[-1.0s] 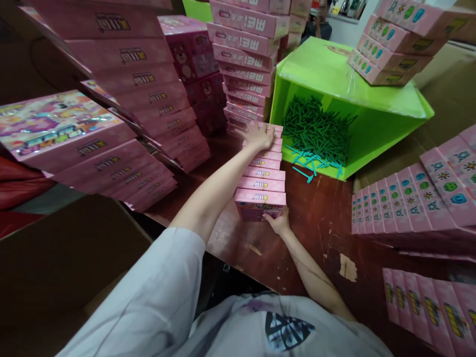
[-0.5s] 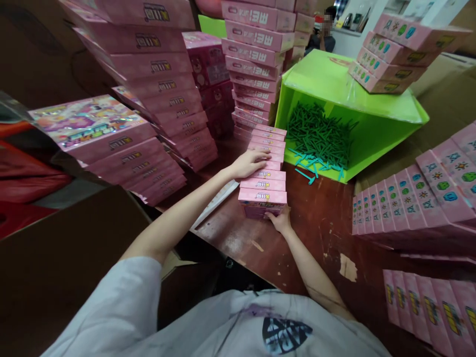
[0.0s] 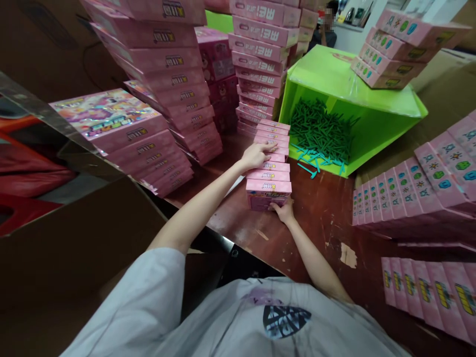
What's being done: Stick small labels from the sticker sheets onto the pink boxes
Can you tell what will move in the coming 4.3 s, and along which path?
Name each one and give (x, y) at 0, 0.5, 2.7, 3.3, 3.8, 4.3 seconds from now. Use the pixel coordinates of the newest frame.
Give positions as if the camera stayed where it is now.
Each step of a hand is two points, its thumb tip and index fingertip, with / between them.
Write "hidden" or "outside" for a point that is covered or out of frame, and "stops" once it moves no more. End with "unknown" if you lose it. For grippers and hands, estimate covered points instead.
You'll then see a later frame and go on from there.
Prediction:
row of pink boxes: (270, 167) (266, 173) (259, 197) (266, 179) (267, 185) (267, 185)
white sticker sheet: (235, 185) (235, 185) (235, 185) (235, 185) (235, 185) (194, 193)
left hand: (268, 156)/(275, 143) (257, 164)/(267, 159) (242, 240)/(218, 202) (266, 226)/(252, 207) (251, 224)/(241, 206) (189, 206)/(187, 206)

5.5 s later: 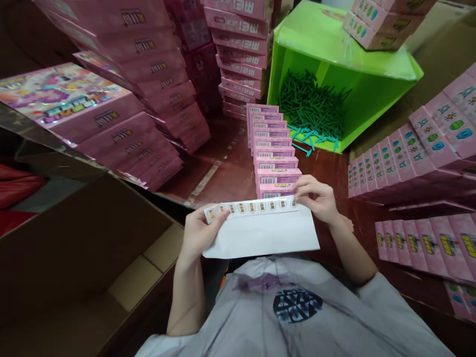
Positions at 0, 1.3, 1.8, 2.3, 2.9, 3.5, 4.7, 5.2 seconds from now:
white sticker sheet: (262, 227) (265, 230) (266, 228) (270, 225) (269, 214) (273, 219) (271, 208) (276, 210)
left hand: (229, 211)/(226, 211) (236, 214)/(235, 213) (238, 212)/(236, 213) (241, 209)/(240, 210) (240, 201)/(238, 201) (245, 202)/(243, 204) (243, 194)/(242, 196) (247, 197)/(246, 199)
right hand: (294, 195)/(293, 198) (288, 208)/(287, 211) (280, 173)/(281, 168) (283, 206)/(282, 206) (285, 177)/(287, 180) (275, 179)/(274, 172) (273, 184)/(275, 189) (274, 149)/(273, 141)

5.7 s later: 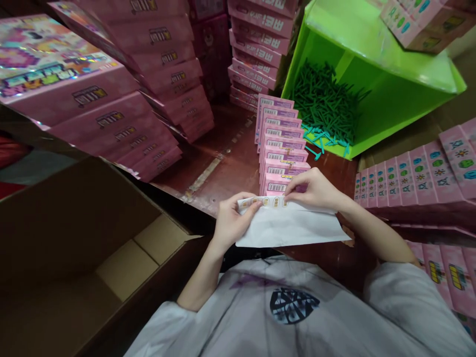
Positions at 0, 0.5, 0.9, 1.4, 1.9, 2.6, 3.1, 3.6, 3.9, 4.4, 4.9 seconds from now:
white sticker sheet: (290, 221) (286, 216) (286, 216) (289, 218) (288, 212) (286, 207) (292, 212) (293, 205) (298, 199) (294, 202) (293, 215)
left hand: (261, 200)/(259, 201) (255, 198)/(253, 199) (255, 198)/(252, 200) (260, 199)/(258, 199) (259, 193)/(258, 194) (255, 191)/(254, 193) (260, 190)/(261, 193) (255, 182)/(260, 187) (253, 179)/(256, 186) (248, 181)/(253, 187) (250, 176)/(260, 191)
right hand: (285, 199)/(284, 201) (287, 142)/(291, 138) (286, 141)/(287, 134) (273, 197)/(272, 199) (272, 187)/(273, 195) (279, 132)/(277, 113) (263, 189)/(263, 190) (263, 183)/(264, 187) (284, 115)/(288, 120) (281, 111)/(284, 90) (256, 193)/(254, 190)

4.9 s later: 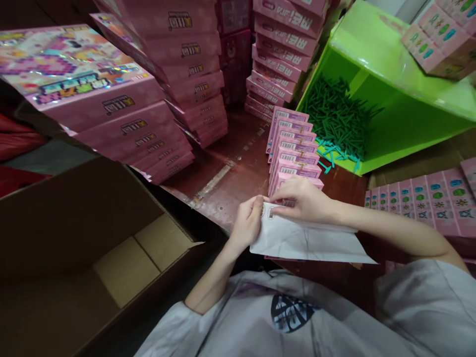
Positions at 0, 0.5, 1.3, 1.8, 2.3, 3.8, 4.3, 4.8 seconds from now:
white sticker sheet: (309, 237) (304, 231) (301, 252) (298, 260) (306, 276) (250, 218) (232, 210) (223, 180)
left hand: (266, 193)/(273, 206) (262, 193)/(263, 211) (262, 208)/(259, 228) (255, 217)/(260, 228) (258, 217)/(258, 236) (201, 194)/(207, 205) (186, 197)/(194, 205) (207, 193)/(186, 189)
right hand: (270, 210)/(268, 206) (273, 200)/(272, 202) (271, 221)/(271, 221) (281, 234)/(269, 238) (262, 237)/(242, 222) (290, 98)/(295, 97) (287, 110)/(293, 106) (308, 106)/(308, 98)

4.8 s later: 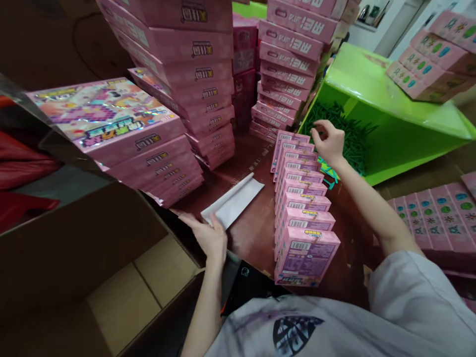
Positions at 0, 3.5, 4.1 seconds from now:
row of pink boxes: (303, 205) (302, 180) (310, 187)
left hand: (219, 215)/(198, 212) (313, 145)/(308, 138) (310, 181)/(304, 164)
right hand: (311, 131)/(311, 123) (285, 218)/(307, 196) (330, 199)/(351, 184)

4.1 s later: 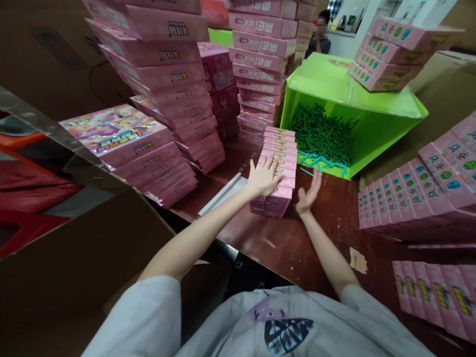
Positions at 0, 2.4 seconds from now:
row of pink boxes: (276, 172) (274, 205)
left hand: (283, 170)/(279, 157) (247, 244)/(234, 236)

